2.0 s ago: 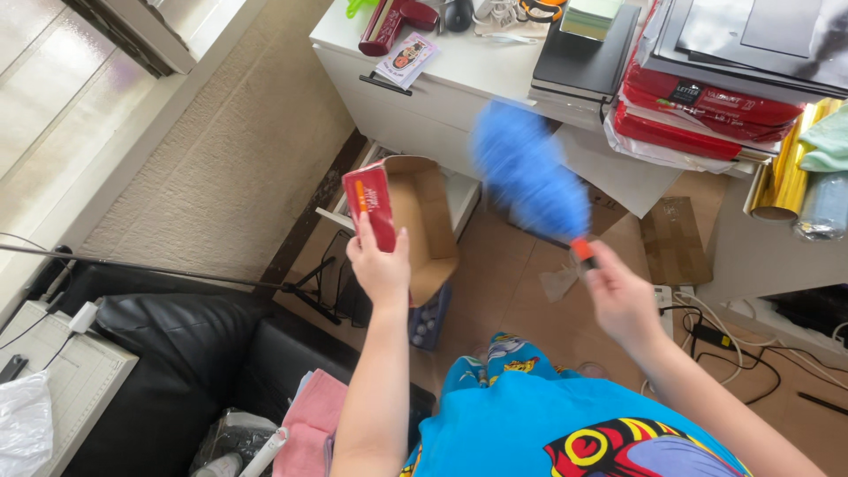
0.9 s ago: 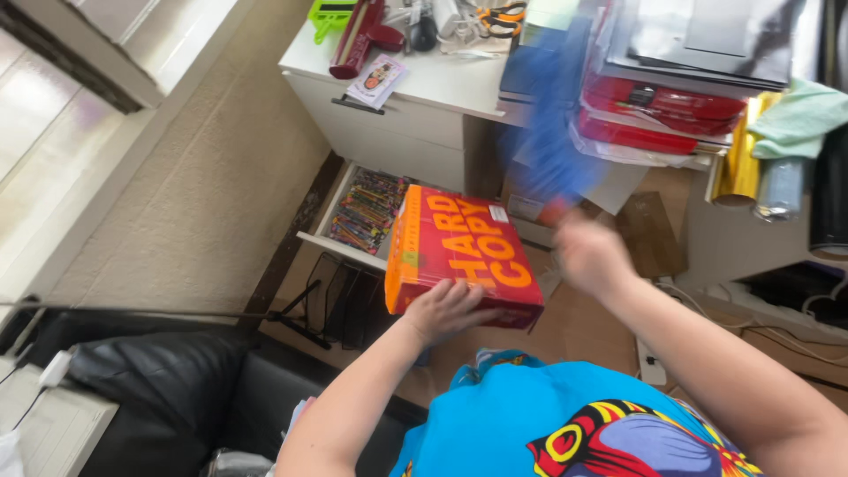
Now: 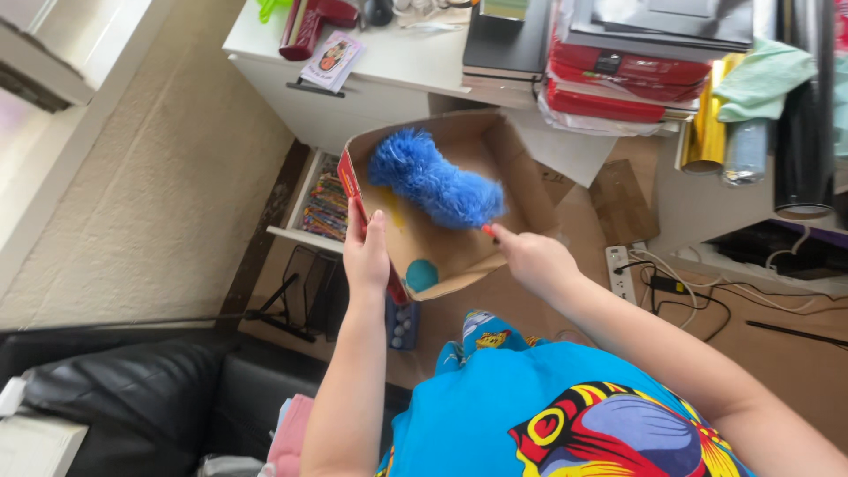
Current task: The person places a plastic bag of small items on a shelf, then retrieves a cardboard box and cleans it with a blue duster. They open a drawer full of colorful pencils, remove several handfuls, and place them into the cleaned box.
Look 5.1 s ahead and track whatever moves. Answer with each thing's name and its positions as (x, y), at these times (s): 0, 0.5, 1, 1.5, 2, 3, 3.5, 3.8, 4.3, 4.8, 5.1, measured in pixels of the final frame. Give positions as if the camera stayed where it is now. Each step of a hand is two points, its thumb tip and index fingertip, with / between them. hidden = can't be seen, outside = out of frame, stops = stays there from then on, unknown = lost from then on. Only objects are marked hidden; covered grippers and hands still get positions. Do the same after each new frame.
red and orange cardboard box: (444, 205) (391, 220) (382, 179) (352, 205) (348, 167) (403, 201) (413, 221) (406, 233) (381, 191) (386, 213) (438, 239)
blue duster with orange handle: (440, 183) (479, 187) (407, 291) (450, 160) (453, 225) (377, 248) (493, 177) (460, 172) (424, 306) (461, 264) (499, 180)
left hand: (380, 219)/(352, 204) (346, 231)/(314, 201) (371, 243)/(350, 213) (334, 233)/(299, 193) (305, 233)/(260, 202) (340, 238)/(307, 220) (363, 246)/(329, 217) (366, 250)/(334, 214) (368, 256)/(334, 226) (351, 267)/(316, 232) (378, 259)/(348, 226)
right hand: (509, 264)/(492, 241) (546, 244)/(526, 227) (489, 308)/(471, 297) (551, 226)/(538, 213) (528, 263)/(525, 256) (478, 277)/(457, 265) (538, 245)/(528, 235) (547, 230)/(532, 213) (523, 312)/(503, 307) (551, 289)/(538, 288) (549, 244)/(545, 239)

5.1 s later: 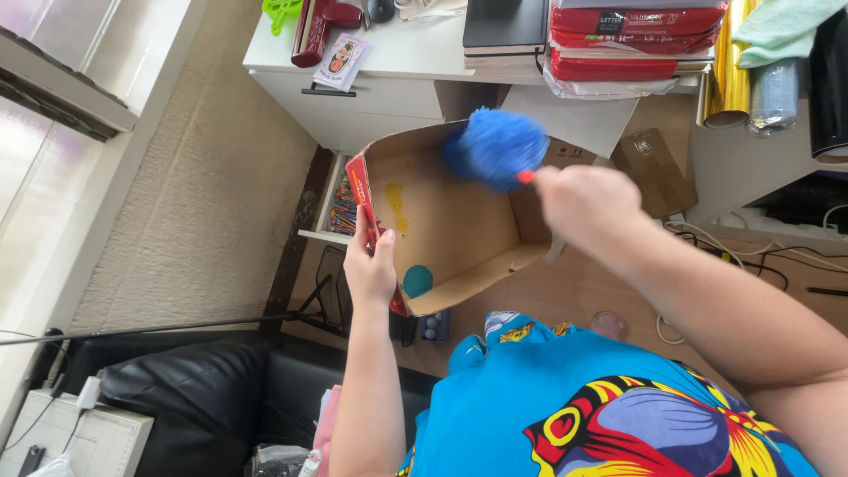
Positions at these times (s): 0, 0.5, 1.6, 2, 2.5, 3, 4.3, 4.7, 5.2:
red and orange cardboard box: (448, 215) (359, 208) (483, 260) (432, 246) (470, 198) (465, 194) (405, 190) (395, 149) (437, 174)
blue duster with orange handle: (501, 150) (546, 186) (538, 195) (566, 160) (447, 166) (432, 178) (484, 172) (427, 240) (489, 110)
left hand: (391, 238)/(361, 210) (361, 230)/(324, 206) (506, 310)/(521, 315) (399, 248)/(379, 236) (393, 223)/(379, 216) (378, 219)/(374, 215) (373, 194)/(349, 161) (384, 193)/(354, 161) (376, 204)/(347, 179)
right hand: (556, 208)/(553, 204) (606, 227)/(600, 219) (598, 277)/(585, 267) (626, 243)/(617, 221) (523, 229)/(512, 220) (538, 207)/(529, 205) (545, 197)/(538, 199) (497, 229)/(487, 230) (543, 163)/(535, 153)

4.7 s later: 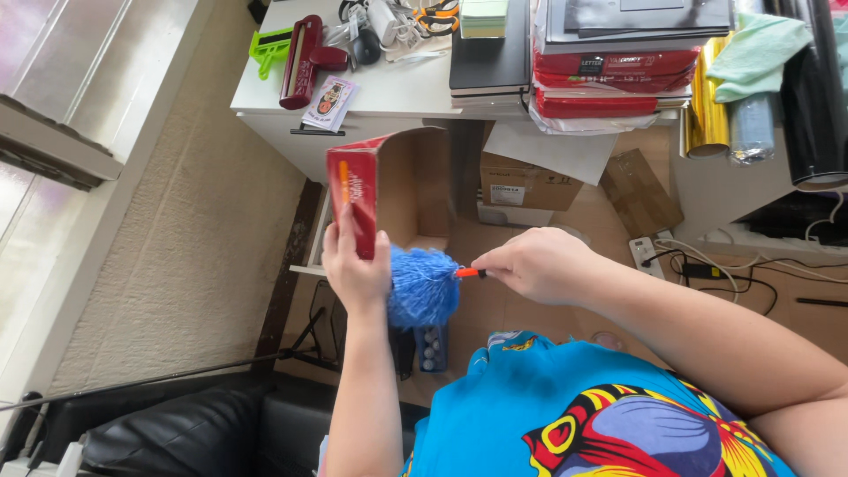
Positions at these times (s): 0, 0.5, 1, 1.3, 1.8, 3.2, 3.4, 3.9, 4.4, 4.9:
red and orange cardboard box: (387, 199) (430, 221) (374, 223) (387, 233) (453, 300) (521, 218) (555, 206) (543, 209) (490, 361) (525, 342)
blue duster with orange handle: (424, 285) (476, 153) (470, 262) (527, 67) (540, 63) outside outside stops
left hand: (378, 242)/(346, 213) (370, 255)/(340, 230) (334, 258)/(303, 230) (391, 279)/(368, 242) (473, 348)/(497, 335) (460, 264)/(429, 257) (469, 278)/(457, 265) (417, 321)/(386, 326) (345, 416)/(355, 405) (405, 359)/(416, 358)
right hand: (494, 275)/(483, 274) (535, 205)/(526, 195) (572, 266)/(562, 267) (631, 185)/(626, 154) (609, 198)/(603, 170) outside (684, 68)/(678, 49) (647, 169)/(616, 107) (561, 370)/(514, 316) (604, 364)/(586, 290)

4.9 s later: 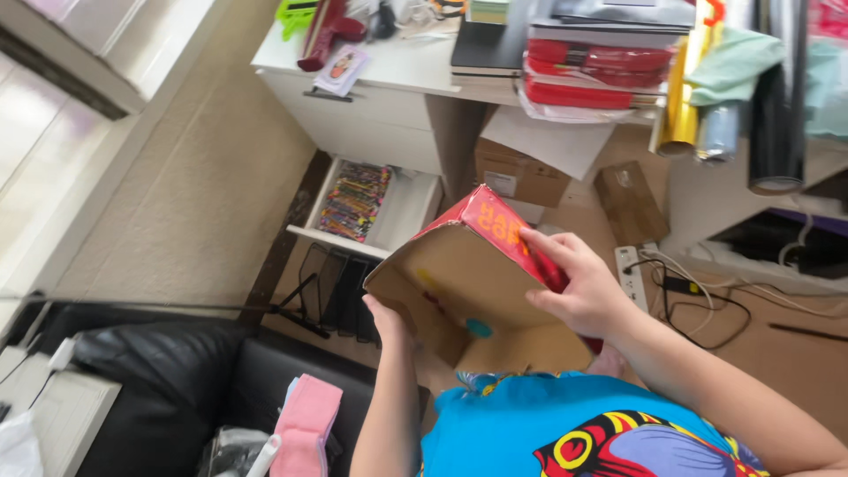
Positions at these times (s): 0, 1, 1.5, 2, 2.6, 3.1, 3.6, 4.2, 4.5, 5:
red and orange cardboard box: (477, 289) outside outside outside outside outside outside outside hidden hidden
left hand: (371, 294)/(384, 303) (779, 270)/(740, 256) outside outside outside outside outside outside/(835, 280) (671, 394)/(642, 364) (550, 361)/(532, 345)
right hand: (536, 306)/(530, 240) outside outside outside outside outside outside outside (750, 326)/(743, 304) (605, 280)/(601, 277)

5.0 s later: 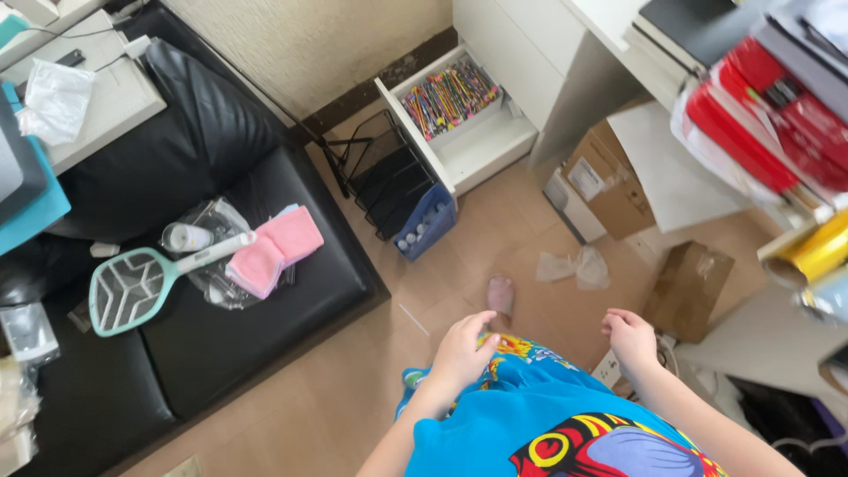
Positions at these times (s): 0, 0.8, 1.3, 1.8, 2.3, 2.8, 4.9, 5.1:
white tray of colorful pencils: (449, 98) (449, 98) (449, 98) (461, 100) (477, 115) (470, 117) (569, 307) (617, 403)
left hand: (498, 340)/(496, 317) (431, 132)/(423, 132) (436, 117)/(428, 118) (433, 110)/(425, 103) (443, 113)/(442, 122) (435, 124)/(440, 133) (485, 262)/(481, 265) (540, 328)/(521, 331)
right hand: (608, 319)/(607, 314) (500, 129)/(502, 132) (450, 146)/(453, 159) (477, 156)/(479, 163) (509, 108)/(505, 113) (504, 104)/(489, 122) (594, 396)/(638, 372) outside

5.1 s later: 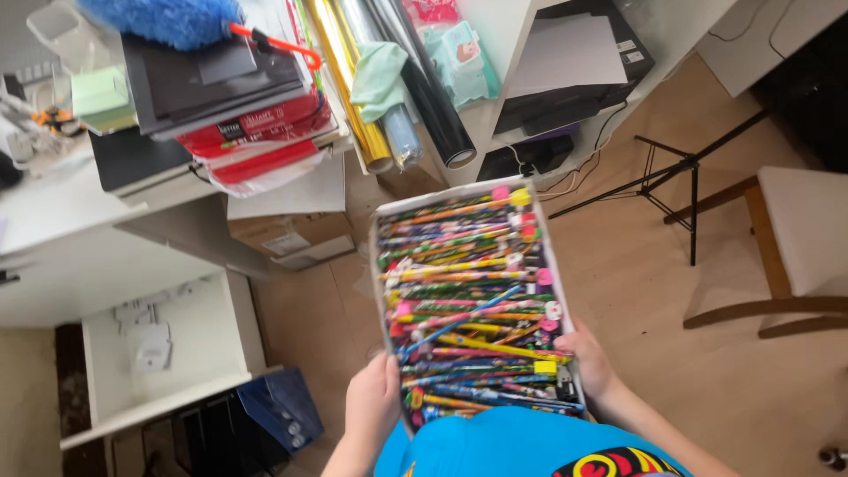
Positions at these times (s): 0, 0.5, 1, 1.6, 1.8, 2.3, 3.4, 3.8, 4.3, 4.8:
white tray of colorful pencils: (474, 311) (501, 210) (411, 45) (401, 29) stops
handful of colorful pencils: hidden hidden hidden hidden hidden (404, 23) (368, 6) (420, 48) (420, 50) (472, 6)
pair of dark pencils with yellow toppers: hidden hidden hidden hidden hidden hidden outside outside (424, 45) outside
left hand: (394, 366)/(396, 383) (420, 256)/(424, 265) (340, 82)/(353, 103) (370, 71)/(343, 75) (389, 76)/(366, 55) (380, 68)/(375, 49) outside (414, 18)/outside (408, 20)/(402, 15) outside
right hand: (556, 351)/(536, 322) (581, 235)/(560, 199) (469, 40)/(451, 22) (459, 8)/outside (414, 45)/(400, 12) (420, 35)/(417, 35) outside outside (482, 50)/outside outside/(479, 21)

